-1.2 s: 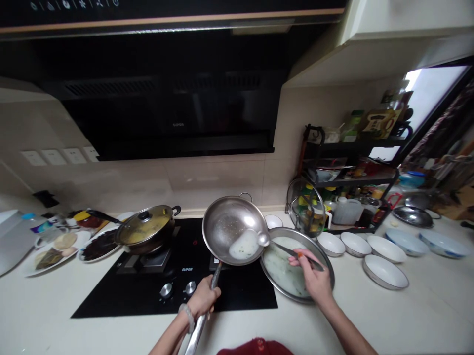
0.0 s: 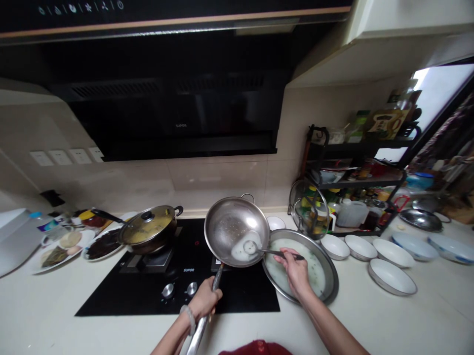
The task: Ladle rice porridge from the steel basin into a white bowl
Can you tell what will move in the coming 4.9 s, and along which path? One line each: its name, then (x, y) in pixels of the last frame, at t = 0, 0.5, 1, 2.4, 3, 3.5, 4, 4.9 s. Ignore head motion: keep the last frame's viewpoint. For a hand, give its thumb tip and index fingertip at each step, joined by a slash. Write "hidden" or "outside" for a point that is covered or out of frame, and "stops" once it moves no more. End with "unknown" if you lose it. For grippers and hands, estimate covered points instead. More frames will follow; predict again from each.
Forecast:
steel ladle with black handle: (272, 252) (273, 252) (274, 252) (275, 253) (277, 252) (286, 255) (314, 265) (313, 260)
right hand: (285, 249)/(283, 250) (283, 250)/(280, 250) (286, 249)/(283, 249) (287, 249)/(284, 249) (289, 250)/(289, 250) (300, 252)/(301, 254) (329, 266)/(331, 266) (326, 266)/(323, 263)

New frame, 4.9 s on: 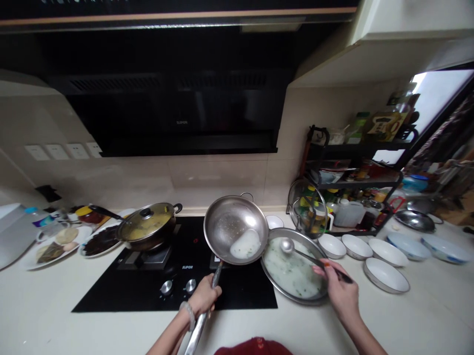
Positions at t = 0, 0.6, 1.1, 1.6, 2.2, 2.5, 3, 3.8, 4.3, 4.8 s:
steel ladle with black handle: (311, 258) (268, 251) (271, 250) (272, 250) (273, 250) (271, 251) (272, 247) (276, 248) (279, 250) (310, 259)
right hand: (323, 264)/(320, 261) (275, 253)/(272, 253) (282, 247)/(280, 248) (284, 247)/(284, 248) (285, 245)/(284, 247) (280, 246)/(279, 247) (281, 244)/(280, 244) (288, 244)/(288, 246) (293, 247)/(293, 249) (327, 260)/(328, 261)

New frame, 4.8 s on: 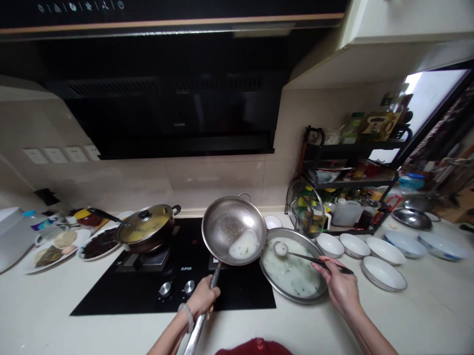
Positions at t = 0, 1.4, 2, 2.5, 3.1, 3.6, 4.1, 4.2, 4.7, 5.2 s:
steel ladle with black handle: (307, 258) (264, 251) (268, 250) (269, 251) (270, 251) (283, 252) (307, 261) (307, 262) (273, 247) (261, 253)
right hand: (324, 258)/(325, 260) (271, 252)/(267, 252) (280, 246)/(279, 247) (281, 246)/(280, 247) (283, 247)/(282, 248) (300, 249)/(300, 250) (316, 262)/(314, 261) (312, 266)/(309, 263) (284, 259)/(275, 255) (271, 266)/(262, 261)

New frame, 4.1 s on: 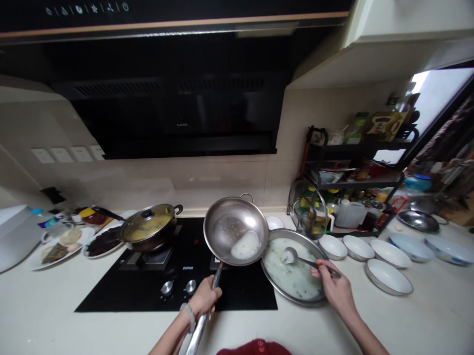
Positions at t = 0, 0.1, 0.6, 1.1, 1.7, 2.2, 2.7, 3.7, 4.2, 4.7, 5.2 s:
steel ladle with black handle: (310, 262) (309, 264) (275, 248) (263, 254) (270, 249) (269, 250) (268, 253) (260, 259) (243, 261) (250, 260) (248, 260)
right hand: (319, 264)/(317, 263) (315, 268)/(312, 265) (286, 261)/(277, 256) (273, 267)/(264, 262) (276, 264)/(268, 258) (275, 266)/(267, 260) (276, 267)/(267, 263) (275, 274)/(264, 273) (256, 276)/(245, 270) (260, 273)/(251, 267) (258, 272)/(249, 268)

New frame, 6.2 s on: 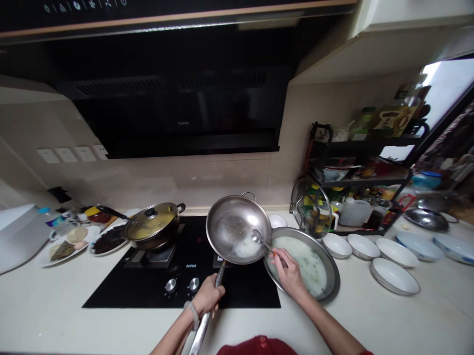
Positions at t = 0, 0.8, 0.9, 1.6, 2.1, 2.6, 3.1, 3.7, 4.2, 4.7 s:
steel ladle with black handle: (269, 248) (274, 250) (274, 250) (279, 250) (310, 253) (310, 265) (293, 248) (269, 250) (275, 249) (277, 250)
right hand: (276, 256)/(270, 252) (284, 247)/(284, 248) (285, 247)/(285, 248) (292, 247)/(294, 248) (325, 253)/(327, 255) (319, 281)/(314, 275) (309, 252)/(308, 251) (277, 250)/(274, 249) (286, 247)/(287, 247) (290, 248)/(291, 249)

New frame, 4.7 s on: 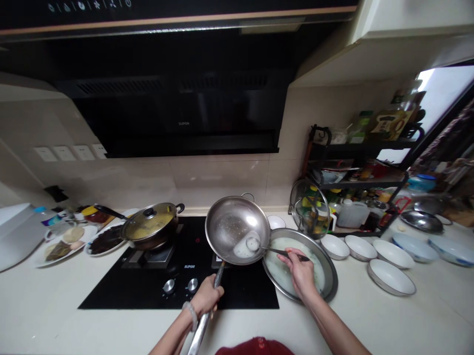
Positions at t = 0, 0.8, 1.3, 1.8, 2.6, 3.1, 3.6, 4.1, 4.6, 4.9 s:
steel ladle with black handle: (276, 250) (312, 261) (310, 256) (275, 250) (269, 249) (272, 249) (273, 249) (275, 250) (300, 251) (310, 262)
right hand: (289, 248)/(290, 250) (321, 268)/(321, 266) (324, 263)/(323, 261) (286, 249)/(285, 249) (279, 247)/(279, 247) (284, 247)/(283, 247) (285, 248)/(284, 248) (288, 247)/(287, 249) (316, 253)/(318, 255) (321, 262)/(322, 262)

